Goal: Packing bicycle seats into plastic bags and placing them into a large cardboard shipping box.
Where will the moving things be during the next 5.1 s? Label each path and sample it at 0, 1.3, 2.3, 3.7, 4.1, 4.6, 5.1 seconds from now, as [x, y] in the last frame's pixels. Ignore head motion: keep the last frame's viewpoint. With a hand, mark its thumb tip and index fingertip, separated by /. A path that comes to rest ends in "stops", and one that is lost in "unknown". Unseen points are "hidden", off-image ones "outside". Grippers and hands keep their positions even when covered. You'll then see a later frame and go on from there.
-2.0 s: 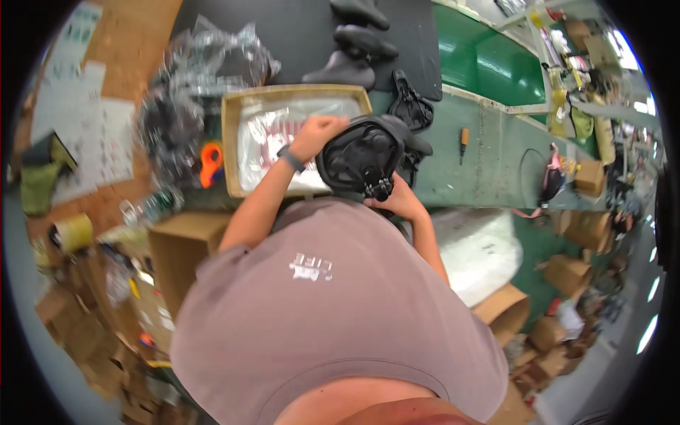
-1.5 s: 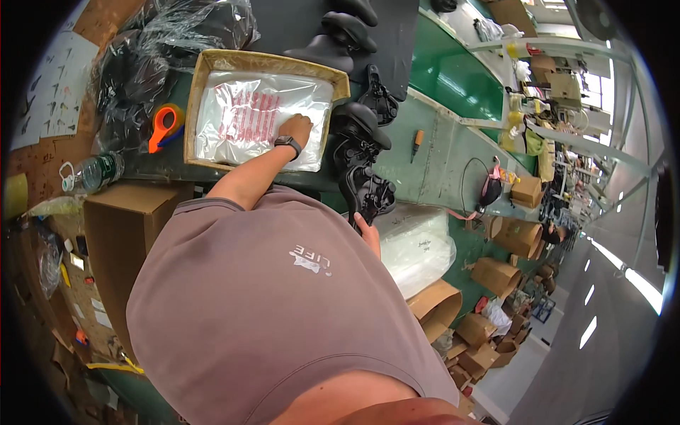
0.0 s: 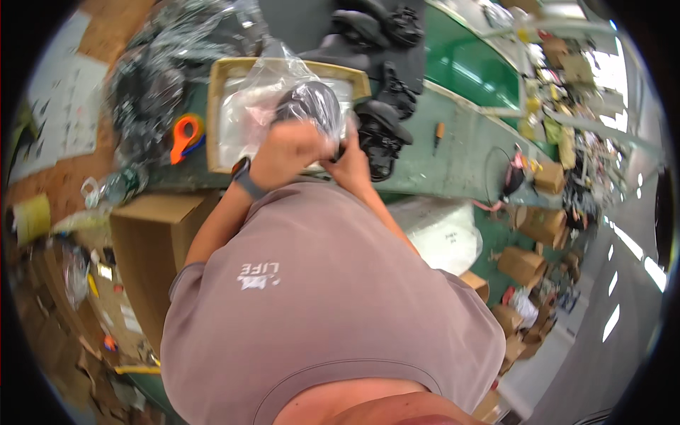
black bicycle seat: [310, 115] [156, 91] [156, 91] hidden hidden hidden hidden
black bicycle seat: [384, 119] [389, 123] [337, 99] [152, 106] stops
black bicycle seat: [380, 153] [380, 153] [380, 153] [375, 159] [349, 119] [373, 106] [360, 71]
clear plastic bag: [287, 93] [160, 80] [160, 80] hidden hidden hidden hidden
clear plastic bag: hidden [312, 104] [326, 89] [150, 104] stops
clear plastic bag: hidden hidden hidden [282, 120] [277, 110] [289, 121] [332, 68]
left hand: [316, 141]/[305, 144] [319, 131]/[321, 135] [357, 147]/[361, 140] [313, 119]/[313, 124] [310, 142]/[308, 141] [246, 128]/[251, 127] [295, 47]/[299, 44]
right hand: [325, 162]/[346, 126] [399, 146]/[406, 133] [346, 156]/[378, 120] [366, 189]/[386, 175] [345, 165]/[344, 145] [361, 162]/[348, 140] [382, 101]/[374, 92]

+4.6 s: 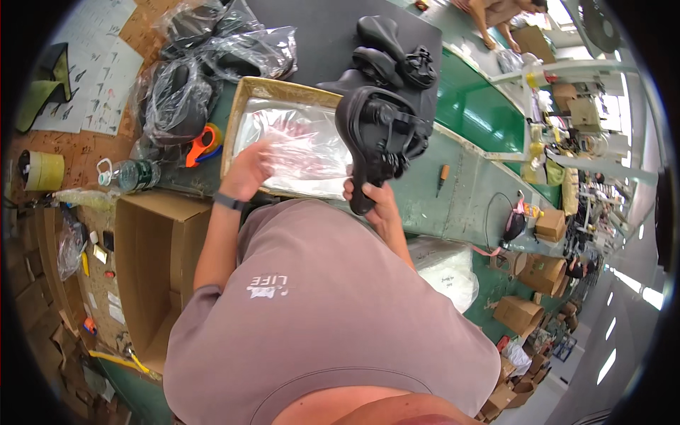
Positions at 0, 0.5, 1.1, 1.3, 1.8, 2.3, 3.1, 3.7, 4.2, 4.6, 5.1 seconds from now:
black bicycle seat: [380, 138] [375, 105] [196, 67] [196, 67] [196, 67] [196, 67] [196, 67] [196, 67] [196, 67] hidden hidden
black bicycle seat: [410, 135] [410, 135] [412, 139] [401, 148] [382, 200] [376, 211] [327, 139] [316, 150] [330, 66] [252, 36] [260, 46]
black bicycle seat: [348, 83] [348, 83] [348, 83] [348, 83] [348, 83] [348, 83] [348, 83] [348, 83] [348, 83] [361, 85] [386, 108]
clear plastic bag: [303, 147] [348, 101] [195, 64] [195, 64] [195, 64] [195, 64] [195, 64] [195, 64] [195, 64] hidden hidden
clear plastic bag: hidden hidden [316, 126] [304, 135] [300, 141] [300, 143] [277, 147] [283, 142] [329, 76] [253, 38] [262, 46]
left hand: [263, 142]/[268, 142] [317, 73]/[321, 72] [256, 84]/[243, 75] [337, 139]/[330, 136] [342, 162]/[335, 154] [344, 162]/[341, 159] [311, 169]/[313, 172] [284, 118]/[290, 121] [321, 98]/[316, 91] [241, 51]/[221, 42] [350, 154]/[343, 146]
right hand: [364, 187]/[354, 166] [390, 134]/[384, 126] [394, 122]/[410, 105] [409, 139]/[428, 129] [366, 222]/[395, 213] [369, 219]/[363, 223] [326, 176]/[326, 164] [333, 194]/[358, 154] [352, 145]/[359, 116] [329, 91]/[320, 77] [396, 127]/[406, 116]

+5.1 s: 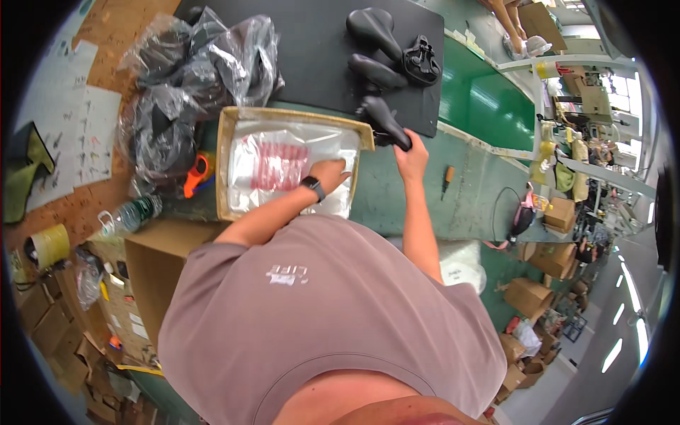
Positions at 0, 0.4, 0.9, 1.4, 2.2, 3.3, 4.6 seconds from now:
black bicycle seat: [384, 121] [371, 226] [351, 172] [343, 168] [358, 167] [287, 65] hidden
black bicycle seat: [376, 71] [376, 71] [376, 71] [376, 71] [376, 71] [389, 206] [298, 80]
clear plastic bag: [289, 166] [290, 161] [282, 161] [284, 164] [348, 128] [277, 69] hidden
clear plastic bag: hidden hidden hidden hidden hidden [283, 166] [302, 77]
left hand: [346, 175]/[338, 166] [343, 173]/[337, 172] [314, 171]/[316, 173] [276, 159]/[279, 161] [344, 161]/[347, 155] [337, 173]/[334, 172] [286, 121]/[291, 115]
right hand: [393, 146]/[404, 133] [375, 240]/[366, 245] [331, 208]/[344, 192] [336, 211]/[341, 191] [355, 208]/[384, 173] [393, 216]/[377, 220] [348, 189]/[351, 151]

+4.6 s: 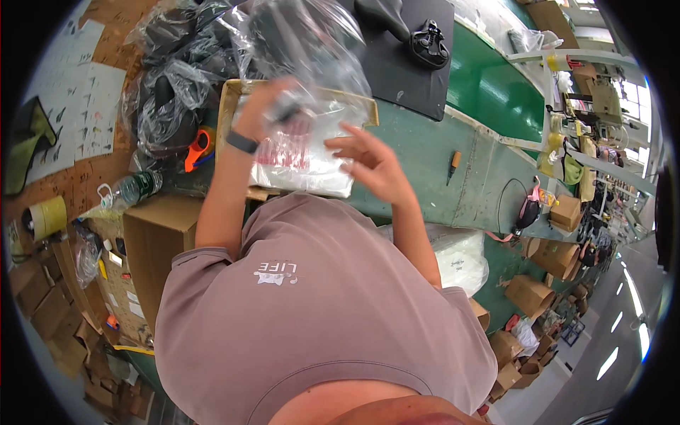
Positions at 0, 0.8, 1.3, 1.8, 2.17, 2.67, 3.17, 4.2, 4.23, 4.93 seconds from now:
black bicycle seat: [382, 15] [396, 35] [387, 203] [346, 151] [372, 159] [383, 71] [286, 46] stops
black bicycle seat: [428, 46] [428, 46] [428, 46] [428, 46] [428, 46] [428, 46] [435, 46] [399, 195] [396, 193] [341, 162]
clear plastic bag: hidden [291, 143] [294, 142] [279, 144] [288, 147] [379, 79] [288, 49] stops
clear plastic bag: hidden hidden hidden hidden hidden hidden [313, 116] [295, 143] [293, 143] [266, 178]
left hand: [287, 86]/[294, 82] [351, 154]/[345, 147] [335, 150]/[336, 156] [330, 180]/[331, 179] [265, 149]/[272, 151] [359, 118]/[354, 97] [277, 65]/[256, 53] [334, 150]/[334, 150] [331, 150]/[332, 149] [268, 185]/[274, 185]
right hand: [349, 157]/[354, 117] [389, 64]/[400, 43] [389, 223]/[383, 221] [348, 192]/[343, 177] [358, 216]/[354, 184] [371, 142]/[388, 108] [446, 36]/[436, 37] [388, 219]/[386, 207] [386, 220]/[383, 207] [341, 201]/[327, 182]

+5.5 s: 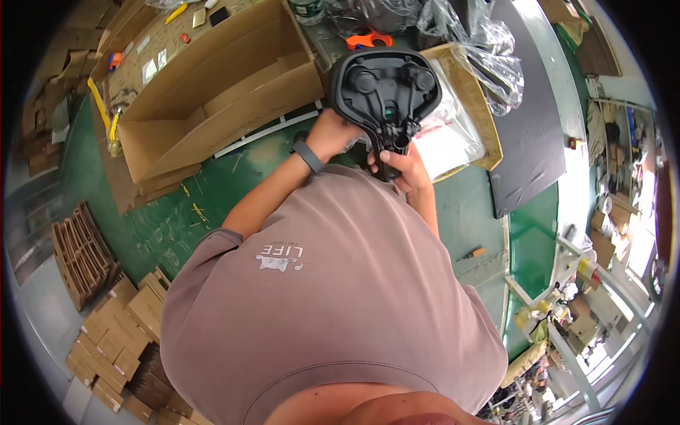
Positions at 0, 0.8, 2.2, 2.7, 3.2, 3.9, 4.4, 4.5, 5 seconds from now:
black bicycle seat: [387, 98] [288, 64] [187, 109] [207, 126] [199, 124] stops
bagged black bicycle seat: hidden hidden [263, 70] [230, 116] [224, 121] stops
bagged black bicycle seat: hidden hidden hidden hidden outside outside [273, 35] [253, 69] [247, 104]
bagged black bicycle seat: hidden hidden hidden hidden outside outside outside outside [260, 82]
clear plastic bag: [425, 119] [273, 44] [184, 115] [207, 128] [199, 124] stops
left hand: [362, 122]/[366, 115] [241, 34]/[245, 34] [192, 116]/[192, 117] [207, 136]/[205, 141] [254, 54]/[253, 49] outside [239, 36]/[249, 38] [230, 71]/[241, 71] [239, 122]/[244, 114]
right hand: [382, 155]/[379, 136] [327, 91]/[335, 43] [265, 55]/[257, 37] [216, 106]/[215, 107] outside outside outside outside [256, 76]/[255, 77]

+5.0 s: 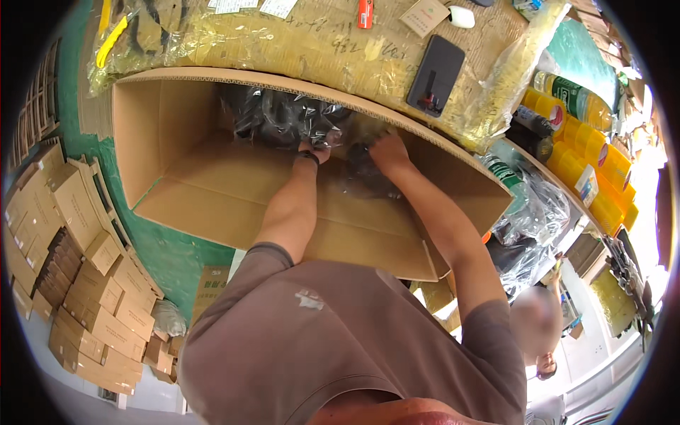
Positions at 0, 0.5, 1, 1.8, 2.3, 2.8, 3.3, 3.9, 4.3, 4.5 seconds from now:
bagged black bicycle seat: [370, 165] [358, 143] [358, 143] [358, 143] [358, 143] [358, 143] hidden hidden hidden hidden
bagged black bicycle seat: hidden hidden [536, 191] [510, 335] [392, 176] [394, 150] hidden hidden hidden hidden
white foam sheet: hidden hidden hidden hidden hidden hidden [303, 358] [291, 342] [292, 339] [297, 339]
left hand: [295, 135]/[307, 128] [299, 140]/[290, 123] [438, 256]/[448, 237] [466, 360]/[487, 298] [365, 264]/[363, 221] [296, 287]/[309, 266] [295, 272]/[309, 261] [275, 284]/[281, 269] [286, 291]/[292, 277] [293, 298]/[307, 288]
right hand: [373, 155]/[369, 148] [409, 245]/[397, 226] [542, 198]/[544, 198] [520, 336]/[567, 309] [389, 181]/[408, 162] [362, 160]/[366, 152] [338, 298]/[344, 296] [277, 292]/[289, 304] [279, 298]/[283, 303] [286, 325]/[279, 321]

